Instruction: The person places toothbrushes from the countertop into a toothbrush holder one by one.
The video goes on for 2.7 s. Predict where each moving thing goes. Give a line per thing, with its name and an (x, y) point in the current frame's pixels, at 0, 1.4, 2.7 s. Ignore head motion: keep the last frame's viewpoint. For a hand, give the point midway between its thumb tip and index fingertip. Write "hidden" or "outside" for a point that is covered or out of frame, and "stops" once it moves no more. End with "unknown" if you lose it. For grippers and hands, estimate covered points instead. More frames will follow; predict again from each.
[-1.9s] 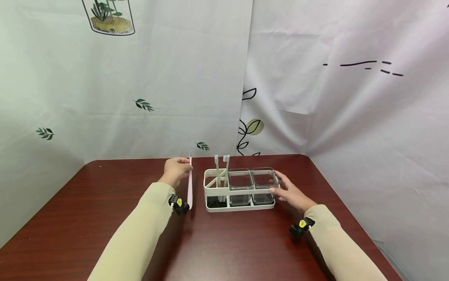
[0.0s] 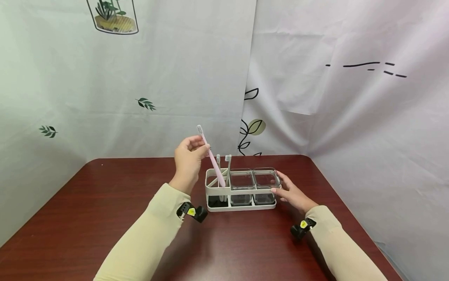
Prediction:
pink toothbrush: (213, 158) (221, 175) (222, 183)
left hand: (202, 142) (214, 161) (217, 173)

